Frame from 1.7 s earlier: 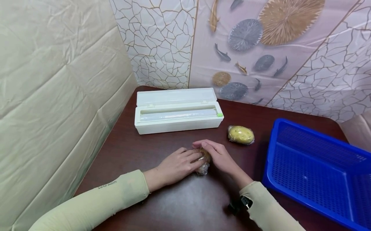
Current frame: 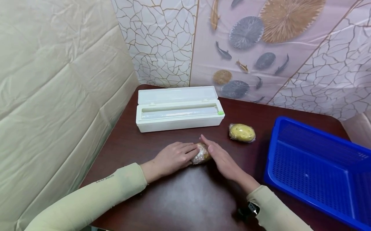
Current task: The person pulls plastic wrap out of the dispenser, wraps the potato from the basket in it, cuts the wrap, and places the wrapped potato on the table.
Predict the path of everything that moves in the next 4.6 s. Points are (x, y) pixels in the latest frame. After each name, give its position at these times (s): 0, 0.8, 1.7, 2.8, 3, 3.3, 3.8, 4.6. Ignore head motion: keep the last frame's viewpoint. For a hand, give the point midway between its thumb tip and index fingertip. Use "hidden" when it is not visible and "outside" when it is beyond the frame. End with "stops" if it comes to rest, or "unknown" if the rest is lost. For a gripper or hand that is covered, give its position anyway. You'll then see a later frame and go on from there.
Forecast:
plastic-wrapped brownish potato: (200, 153) (201, 150) (206, 143) (234, 150) (239, 153) stops
left hand: (199, 154) (198, 146) (195, 136) (189, 141) (188, 141) (190, 140) (189, 120) unknown
right hand: (208, 142) (204, 150) (205, 138) (236, 146) (239, 149) (237, 146) (244, 135) unknown

